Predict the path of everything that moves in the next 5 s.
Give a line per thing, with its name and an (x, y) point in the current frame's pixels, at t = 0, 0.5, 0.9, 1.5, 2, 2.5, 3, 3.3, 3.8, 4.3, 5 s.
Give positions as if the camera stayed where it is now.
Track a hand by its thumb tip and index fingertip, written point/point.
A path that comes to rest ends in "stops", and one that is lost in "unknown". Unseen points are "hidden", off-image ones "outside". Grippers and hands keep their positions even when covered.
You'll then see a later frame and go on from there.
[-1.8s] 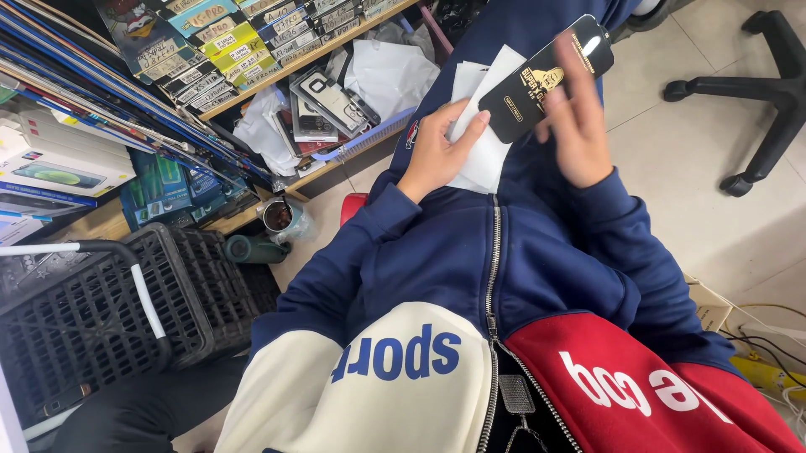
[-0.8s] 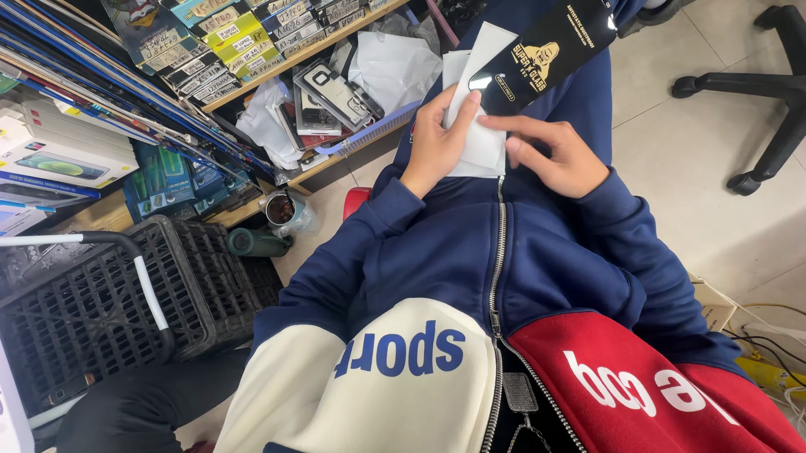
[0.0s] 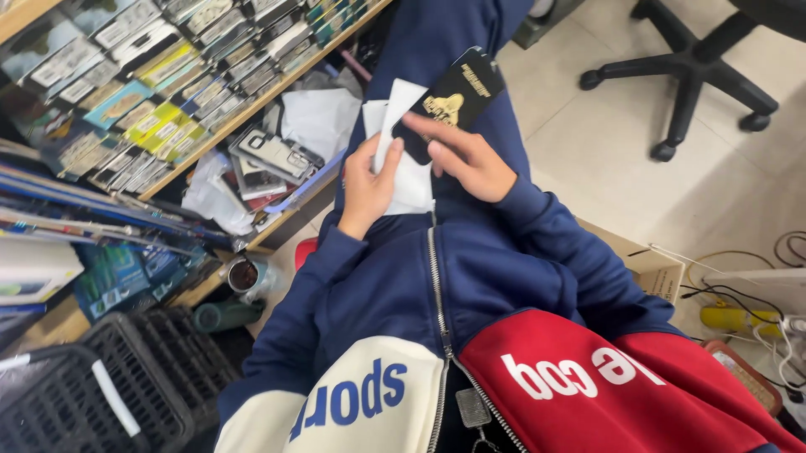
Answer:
black screen protector with gold gorilla print: (451, 103) (457, 115) (445, 115) (440, 117) (435, 124) (431, 119) (451, 127) (441, 127) (435, 119) (428, 111) (448, 134)
white paper sleeve: (405, 154) (411, 166) (407, 167) (405, 171) (403, 175) (399, 178) (408, 179) (407, 179) (403, 176) (397, 176) (407, 181)
stack of white paper sleeves: (374, 118) (381, 123) (374, 123) (371, 128) (367, 131) (362, 132) (377, 131) (372, 130) (366, 128) (357, 131) (373, 137)
left hand: (399, 141)/(406, 146) (406, 143)/(408, 164) (402, 144)/(409, 155) (401, 146)/(405, 151) (397, 147)/(404, 154) (389, 146)/(399, 160) (401, 152)/(408, 163) (402, 148)/(410, 157) (390, 147)/(400, 157) (383, 146)/(390, 144) (400, 157)/(408, 161)
right hand: (437, 143)/(416, 117) (425, 165)/(406, 142) (456, 125)/(450, 84) (440, 144)/(432, 111) (464, 123)/(456, 83) (454, 138)/(435, 111) (425, 171)/(407, 141) (467, 122)/(476, 71) (450, 140)/(442, 96) (431, 169)/(408, 157) (432, 168)/(409, 141)

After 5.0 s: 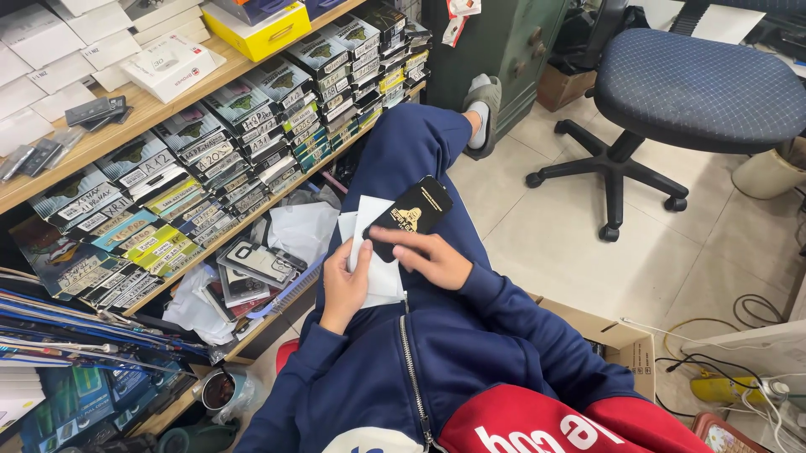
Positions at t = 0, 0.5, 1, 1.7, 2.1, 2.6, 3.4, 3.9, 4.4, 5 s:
black screen protector with gold gorilla print: (408, 219) (408, 222) (403, 224) (398, 211) (404, 218) (411, 221) (406, 226) (409, 210) (403, 202) (397, 198)
white paper sleeve: (378, 260) (381, 266) (377, 268) (376, 258) (380, 264) (384, 272) (380, 258) (382, 248) (377, 245) (374, 242)
left hand: (370, 241)/(377, 243) (375, 243)/(383, 244) (373, 239)/(381, 255) (366, 237)/(372, 232) (373, 242)/(381, 247) (375, 244)/(385, 257) (376, 240)/(377, 237) (375, 232)/(380, 235) (369, 229)/(375, 235) (363, 225)/(374, 234)
right hand: (397, 247)/(376, 228) (393, 251)/(375, 223) (427, 218)/(420, 184) (406, 253)/(385, 238) (433, 224)/(429, 186) (418, 246)/(402, 219) (428, 215)/(423, 181) (425, 206)/(424, 170) (422, 206)/(419, 175) (421, 213)/(411, 182)

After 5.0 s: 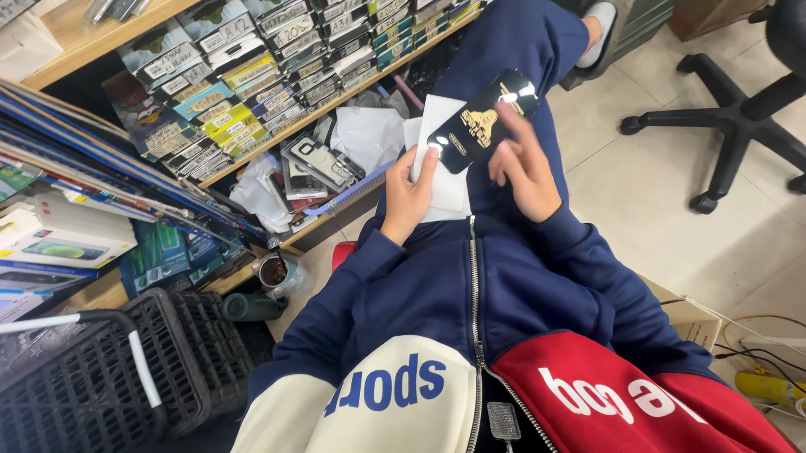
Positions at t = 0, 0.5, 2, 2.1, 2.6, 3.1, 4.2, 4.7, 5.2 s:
black screen protector with gold gorilla print: (481, 123) (492, 134) (546, 103) (546, 103) (537, 109) (543, 106) (536, 109) (507, 134) (498, 137)
white paper sleeve: (443, 170) (447, 176) (465, 185) (466, 185) (468, 185) (470, 186) (470, 186) (474, 188) (460, 191)
stack of white paper sleeves: (412, 133) (421, 134) (441, 141) (442, 140) (444, 140) (447, 138) (447, 139) (450, 140) (441, 143)
left hand: (436, 147)/(444, 160) (442, 154)/(450, 163) (461, 169)/(460, 181) (461, 169)/(459, 181) (462, 173)/(459, 182) (463, 173)/(458, 185) (465, 174)/(460, 184) (467, 173)/(466, 179) (455, 170)/(455, 179)
right hand: (504, 147)/(501, 108) (484, 157)/(471, 129) (542, 121)/(534, 117) (540, 125)/(532, 121) (529, 128)/(524, 121) (535, 129)/(527, 123) (531, 125)/(522, 122) (512, 137)/(507, 139) (490, 152)/(523, 98)

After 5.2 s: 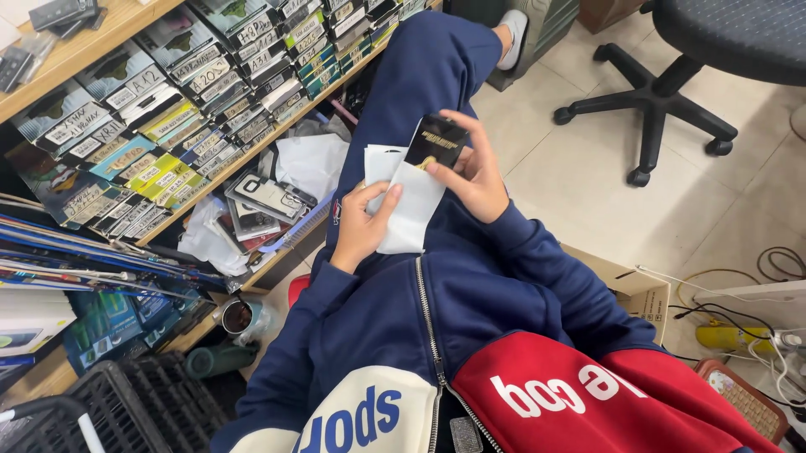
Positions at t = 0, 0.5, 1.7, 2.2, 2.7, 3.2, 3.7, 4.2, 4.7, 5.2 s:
white paper sleeve: (408, 208) (407, 203) (505, 153) (580, 283) hidden hidden hidden hidden hidden hidden
white paper sleeve: hidden hidden (393, 198) (405, 192) (412, 192) (400, 193) (400, 200) (420, 169) (413, 195) (417, 196)
stack of white paper sleeves: (380, 165) (378, 168) (369, 161) (380, 155) (389, 155) (373, 156) (381, 188) (389, 220) (383, 192) (384, 182)
left hand: (398, 188)/(402, 196) (393, 194)/(398, 201) (393, 190)/(409, 192) (403, 185)/(421, 192) (410, 183)/(426, 190) (397, 186)/(414, 181) (402, 192)/(411, 184) (397, 192)/(386, 158) (405, 196)/(405, 191) (410, 200)/(405, 204)
right hand: (428, 165)/(447, 110) (432, 161)/(437, 124) (540, 128)/(544, 124) (619, 278)/(618, 282) (557, 296)/(559, 292) (593, 218)/(590, 219) (421, 153)/(419, 131) (456, 137)/(454, 123) (424, 157)/(422, 163) (442, 145)/(439, 166)

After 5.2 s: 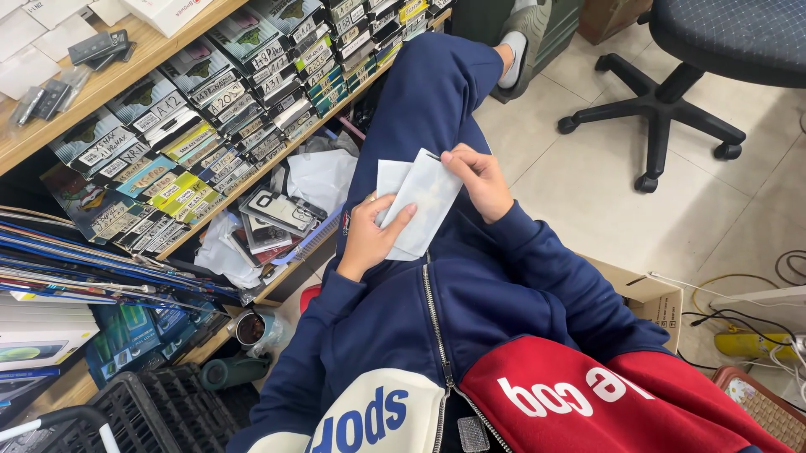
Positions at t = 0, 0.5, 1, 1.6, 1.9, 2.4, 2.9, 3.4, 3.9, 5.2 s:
white paper sleeve: (422, 203) (420, 199) (408, 206) (397, 201) (399, 207) (394, 203) (385, 196) (395, 199) stops
stack of white paper sleeves: (390, 189) (390, 185) (387, 183) (377, 178) (378, 178) (371, 179) (359, 175) (370, 175) stops
black screen protector with gold warrior print: (432, 155) (457, 144) (445, 166) (430, 165) (428, 171) (421, 167) (410, 152) (428, 162) stops
left hand: (415, 206)/(411, 210) (410, 199)/(410, 208) (406, 198)/(404, 218) (397, 188)/(395, 220) (403, 190)/(399, 222) (394, 185)/(393, 220) (375, 184)/(384, 207) (391, 188)/(393, 217) (387, 186)/(392, 213) (388, 186)/(397, 210)
right hand: (446, 154)/(443, 173) (456, 137)/(448, 154) (460, 142)/(453, 159) (413, 198)/(393, 176) (446, 157)/(442, 121) (444, 158)/(438, 120) (411, 208)/(393, 204) (413, 204)/(393, 184) (423, 191)/(404, 172) (412, 212)/(394, 186)

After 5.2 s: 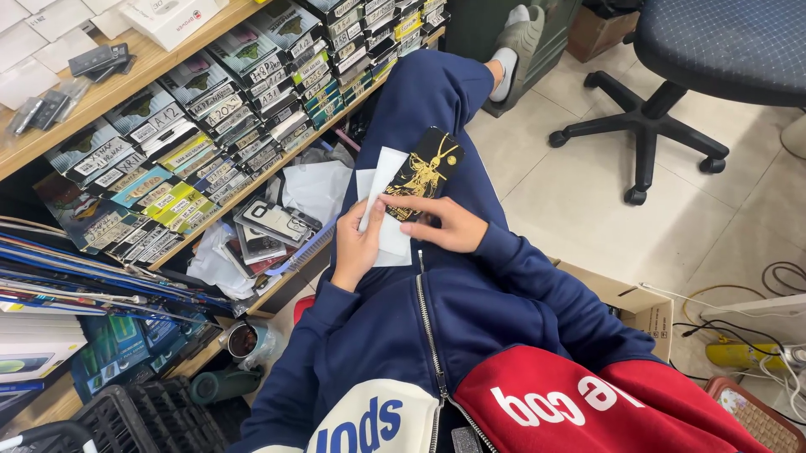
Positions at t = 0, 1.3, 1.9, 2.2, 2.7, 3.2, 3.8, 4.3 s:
black screen protector with gold warrior print: (423, 175) (408, 167) (411, 170) (413, 172) (423, 176) (422, 175) (410, 170) (407, 170)
right hand: (407, 222)/(389, 196) (409, 219)/(390, 212) (412, 203)/(396, 180) (411, 196)/(395, 171) (406, 213)/(387, 191) (407, 219)/(388, 193) (403, 226)/(383, 206) (431, 175)/(423, 145)

